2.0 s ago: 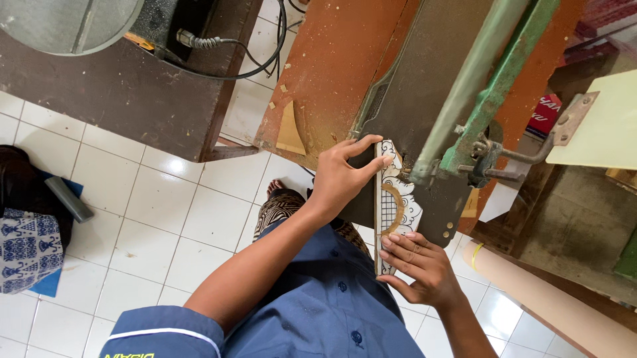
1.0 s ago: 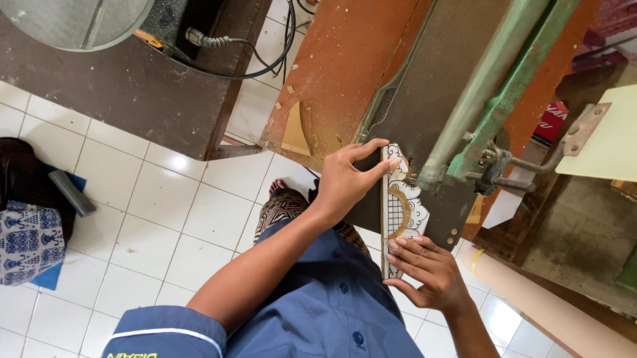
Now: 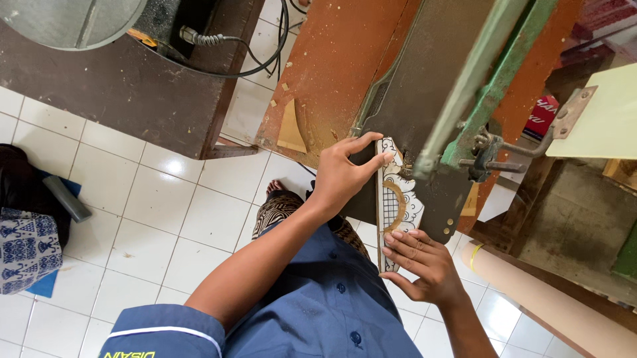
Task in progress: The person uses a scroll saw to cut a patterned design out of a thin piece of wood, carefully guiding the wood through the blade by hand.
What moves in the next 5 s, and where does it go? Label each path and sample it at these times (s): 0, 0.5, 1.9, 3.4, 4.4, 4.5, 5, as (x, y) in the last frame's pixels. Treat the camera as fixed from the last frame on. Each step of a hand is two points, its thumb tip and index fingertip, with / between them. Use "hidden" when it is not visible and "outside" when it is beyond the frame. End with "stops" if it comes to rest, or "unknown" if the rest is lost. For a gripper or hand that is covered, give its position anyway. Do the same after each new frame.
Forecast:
wood piece with white paper pattern: (397, 205) (397, 204) (396, 203) (397, 201) (426, 322) (422, 314) (390, 269)
left hand: (391, 155)/(383, 139) (390, 153)/(383, 137) (389, 154)/(383, 135) (389, 151)/(382, 134) (357, 327)/(352, 328) (350, 312)/(351, 311) (335, 241)/(323, 226)
right hand: (379, 273)/(383, 251) (379, 272)/(383, 251) (376, 271)/(381, 250) (381, 271)/(384, 248) (420, 327)/(431, 310) (425, 324)/(437, 303) (414, 325)/(422, 298)

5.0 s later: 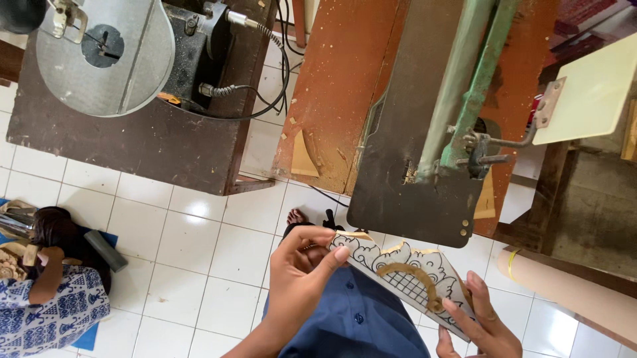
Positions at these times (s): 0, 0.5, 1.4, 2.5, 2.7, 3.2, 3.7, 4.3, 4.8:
wood piece with white paper pattern: (403, 274) (411, 269) (409, 225) (420, 210) (422, 211) (445, 215) (448, 184) (443, 173) (442, 170)
left hand: (345, 251)/(333, 238) (357, 244)/(355, 227) (369, 214)/(364, 198) (385, 208)/(378, 193) (389, 212)/(378, 197) (407, 244)/(383, 235) (418, 228)/(400, 218) (423, 222)/(405, 215) (424, 221)/(406, 214)
right hand: (440, 332)/(442, 302) (441, 316)/(455, 287) (437, 262)/(441, 240) (428, 235)/(441, 215) (430, 235)/(444, 216) (412, 243)/(452, 209) (409, 227)/(454, 173) (413, 216)/(446, 166) (415, 217)/(445, 175)

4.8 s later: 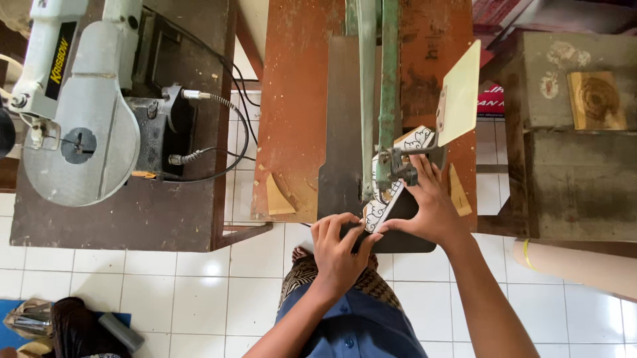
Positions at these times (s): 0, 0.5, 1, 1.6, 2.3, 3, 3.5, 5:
wood piece with white paper pattern: (390, 181) (392, 180) (386, 175) (381, 171) (380, 171) (379, 168) stops
right hand: (382, 230)/(400, 184) (382, 228)/(399, 185) (375, 225)/(390, 164) (379, 223)/(395, 147) (380, 224)/(393, 151) (375, 222)/(388, 154) (377, 225)/(389, 156) (367, 221)/(385, 141)

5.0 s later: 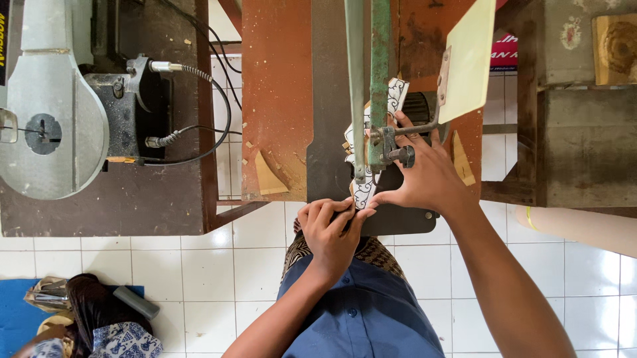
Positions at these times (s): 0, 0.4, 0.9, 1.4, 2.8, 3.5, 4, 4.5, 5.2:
right hand: (361, 205)/(380, 115) (359, 204)/(378, 118) (359, 210)/(378, 116) (356, 212)/(382, 118) (376, 199)/(364, 131) (374, 205)/(367, 137) (369, 205)/(362, 143) (371, 204)/(361, 143) (372, 201)/(363, 140)

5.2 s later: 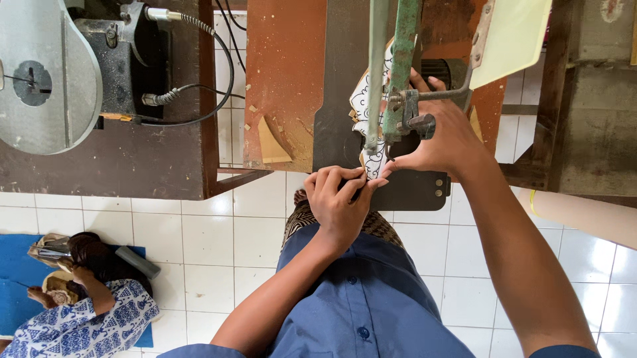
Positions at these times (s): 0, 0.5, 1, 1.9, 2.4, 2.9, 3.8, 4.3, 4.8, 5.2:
wood piece with white paper pattern: (377, 108) (377, 108) (378, 108) (381, 114) (407, 140) (409, 136) (408, 169) (394, 186) (384, 197) (380, 199)
left hand: (385, 175)/(368, 183) (384, 174)/(366, 182) (382, 173)/(366, 183) (382, 179)/(366, 181) (370, 191)/(356, 181) (365, 186)/(355, 177) (342, 169)/(351, 157) (340, 164)/(351, 151) (347, 148)/(349, 137) (348, 147)/(350, 137)
right hand: (383, 174)/(379, 108) (382, 175)/(378, 111) (382, 172)/(379, 111) (373, 187)/(404, 75) (373, 186)/(406, 133) (375, 179)/(408, 129) (430, 204)/(450, 191) (400, 219)/(421, 188) (381, 235)/(400, 213) (373, 239)/(390, 218)

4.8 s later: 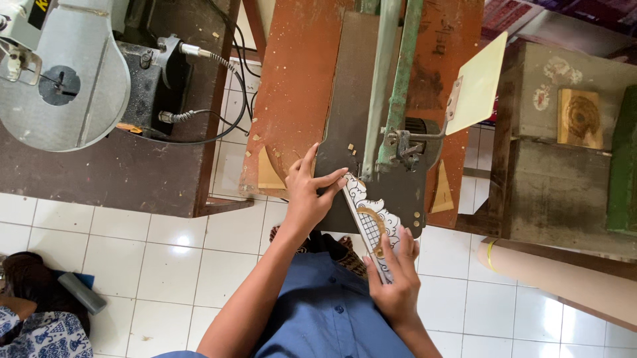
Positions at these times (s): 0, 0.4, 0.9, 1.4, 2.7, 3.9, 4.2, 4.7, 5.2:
wood piece with white paper pattern: (372, 223) (369, 224) (366, 223) stops
right hand: (367, 258)/(386, 236) (359, 261)/(377, 241) (355, 260)/(372, 241) (345, 262)/(365, 244) (342, 261)/(359, 243) (349, 259)/(366, 242) (351, 260)/(366, 241) (353, 260)/(368, 242) (349, 265)/(366, 246)

